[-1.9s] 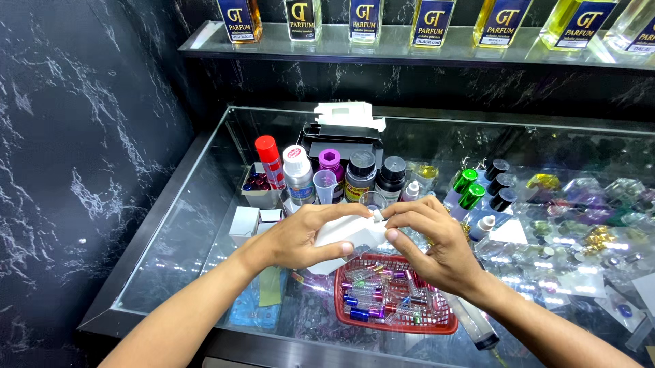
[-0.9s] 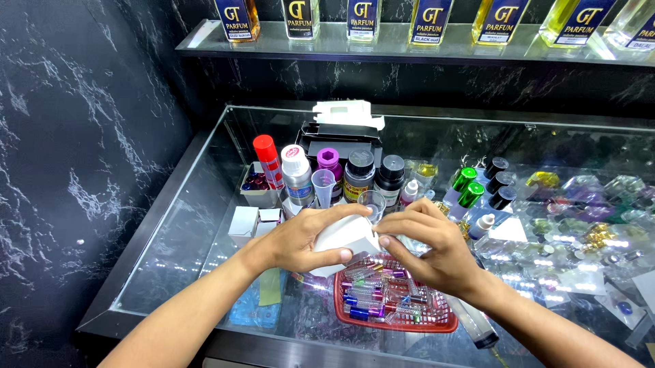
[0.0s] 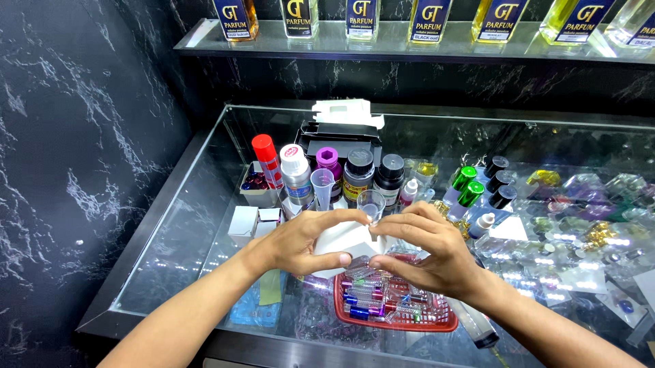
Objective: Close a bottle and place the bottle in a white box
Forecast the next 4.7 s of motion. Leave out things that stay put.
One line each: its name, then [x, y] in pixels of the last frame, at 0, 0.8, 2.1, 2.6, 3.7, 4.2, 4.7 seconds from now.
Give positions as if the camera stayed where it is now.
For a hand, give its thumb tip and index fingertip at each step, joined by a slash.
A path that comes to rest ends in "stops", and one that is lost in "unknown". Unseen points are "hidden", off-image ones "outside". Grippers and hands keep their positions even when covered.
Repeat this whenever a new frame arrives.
right hand: [371, 256]/[372, 233] [374, 259]/[378, 243] [375, 257]/[376, 247] [377, 255]/[387, 229] [382, 250]/[377, 237] stops

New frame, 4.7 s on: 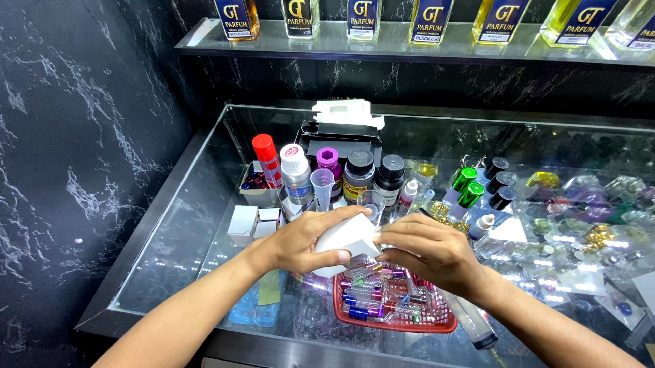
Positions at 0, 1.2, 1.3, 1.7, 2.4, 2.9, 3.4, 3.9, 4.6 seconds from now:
small white cardboard box: [346, 241] [348, 247] [348, 247] [352, 247] [366, 233] [370, 235] [367, 238] [366, 234] [373, 237]
left hand: [346, 256]/[368, 208] [355, 266]/[376, 219] [353, 264]/[377, 221] [323, 247]/[363, 225] [367, 258]/[367, 215] [362, 258]/[352, 222] [358, 259]/[347, 227] [359, 261]/[363, 207] [375, 265]/[374, 215]
right hand: [382, 251]/[374, 241] [376, 269]/[364, 238] [376, 273]/[368, 243] [381, 267]/[387, 242] [382, 255]/[396, 240] [387, 244]/[390, 229] [387, 245]/[384, 234] [386, 252]/[385, 217] [416, 214]/[412, 203]

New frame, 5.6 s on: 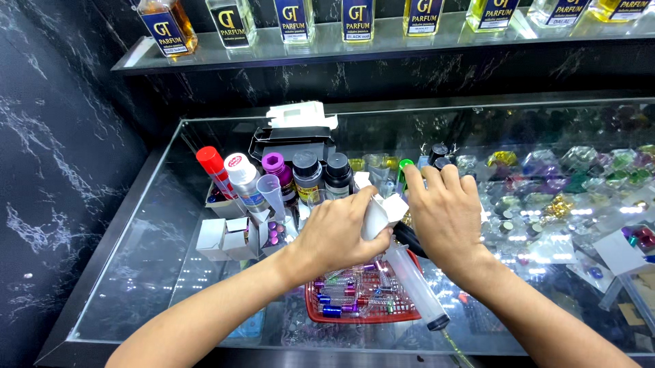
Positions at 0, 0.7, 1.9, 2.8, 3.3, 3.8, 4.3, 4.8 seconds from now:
small white cardboard box: [379, 213] [374, 213] [310, 235] [308, 241] [311, 239] [316, 233] stops
small bottle with green cap: hidden [403, 175] [303, 238] [299, 240] [303, 244] [307, 241] [305, 247] hidden
left hand: [386, 229]/[374, 192] [384, 231]/[377, 191] [308, 275]/[311, 219] [282, 247]/[306, 209] [303, 243]/[312, 229] [312, 243]/[311, 220] [312, 242]/[295, 209] [315, 239]/[309, 224]
right hand: [415, 192]/[413, 170] [400, 182]/[400, 157] [321, 250]/[324, 232] [340, 226]/[324, 223] [333, 231]/[316, 227] [335, 239]/[339, 196] [333, 241]/[329, 191] [333, 242]/[322, 224]

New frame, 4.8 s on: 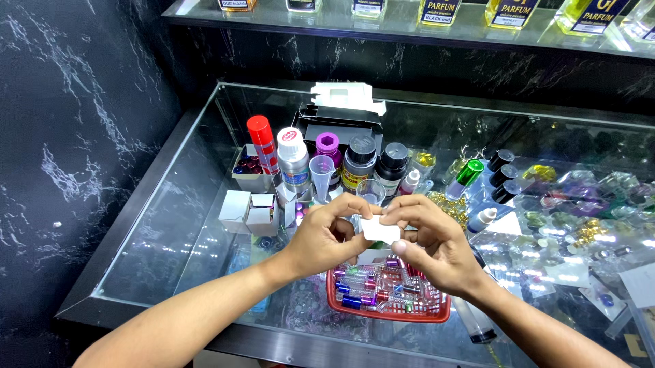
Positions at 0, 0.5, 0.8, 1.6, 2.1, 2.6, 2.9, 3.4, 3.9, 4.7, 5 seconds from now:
left hand: [380, 236]/[376, 220] [364, 248]/[369, 225] [367, 250]/[370, 235] [366, 242]/[370, 239] [364, 245]/[368, 239] [366, 244]/[367, 239] [368, 246]/[368, 239] [369, 247]/[369, 245] [369, 248]/[369, 246] [372, 243]/[373, 242] [377, 241]/[374, 238]
right hand: [395, 242]/[383, 221] [391, 247]/[386, 233] [389, 246]/[385, 238] [391, 245]/[386, 237] [394, 245]/[388, 237] [393, 244]/[388, 237] [393, 246]/[388, 241] [397, 247]/[390, 242] [397, 251]/[390, 243] [393, 247]/[392, 236] [399, 226]/[394, 198]

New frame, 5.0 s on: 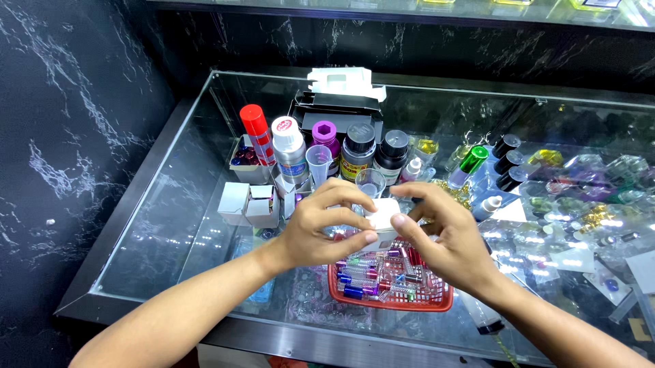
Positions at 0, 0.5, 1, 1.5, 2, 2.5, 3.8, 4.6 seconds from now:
small white cardboard box: [383, 221] [381, 222] [380, 223] [380, 224] [377, 223] [382, 219] [359, 213] [347, 162]
left hand: [376, 232]/[373, 230] [374, 218]/[366, 203] [373, 221]/[374, 206] [372, 227]/[371, 206] [373, 230]/[370, 206] [377, 245]/[380, 238] [355, 227]/[361, 217] [345, 176]/[351, 168]
right hand: [400, 216]/[394, 187] [396, 222]/[385, 195] [396, 226]/[385, 202] [395, 226]/[383, 201] [393, 230]/[380, 210] [392, 240]/[386, 223] [372, 231]/[366, 221] [367, 183]/[358, 176]

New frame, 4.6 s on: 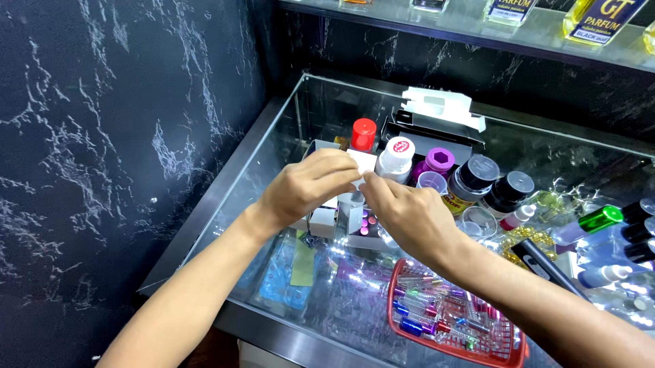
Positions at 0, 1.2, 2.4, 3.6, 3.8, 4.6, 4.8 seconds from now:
small white cardboard box: [358, 169] hidden [277, 282] stops
flat white carton with window: [441, 107] [441, 107] [381, 159] [386, 182] [386, 196] [375, 184] [383, 166]
left hand: [355, 182]/[360, 174] [379, 210]/[365, 190] [372, 209]/[362, 183] [396, 256]/[367, 213] [397, 249]/[368, 215] [386, 219]/[373, 202] [384, 226]/[374, 185]
right hand: [375, 189]/[366, 182] [373, 212]/[375, 192] [408, 193]/[400, 187] [403, 202]/[401, 204] [403, 199]/[405, 209] [407, 211]/[404, 210] [409, 211]/[408, 205]

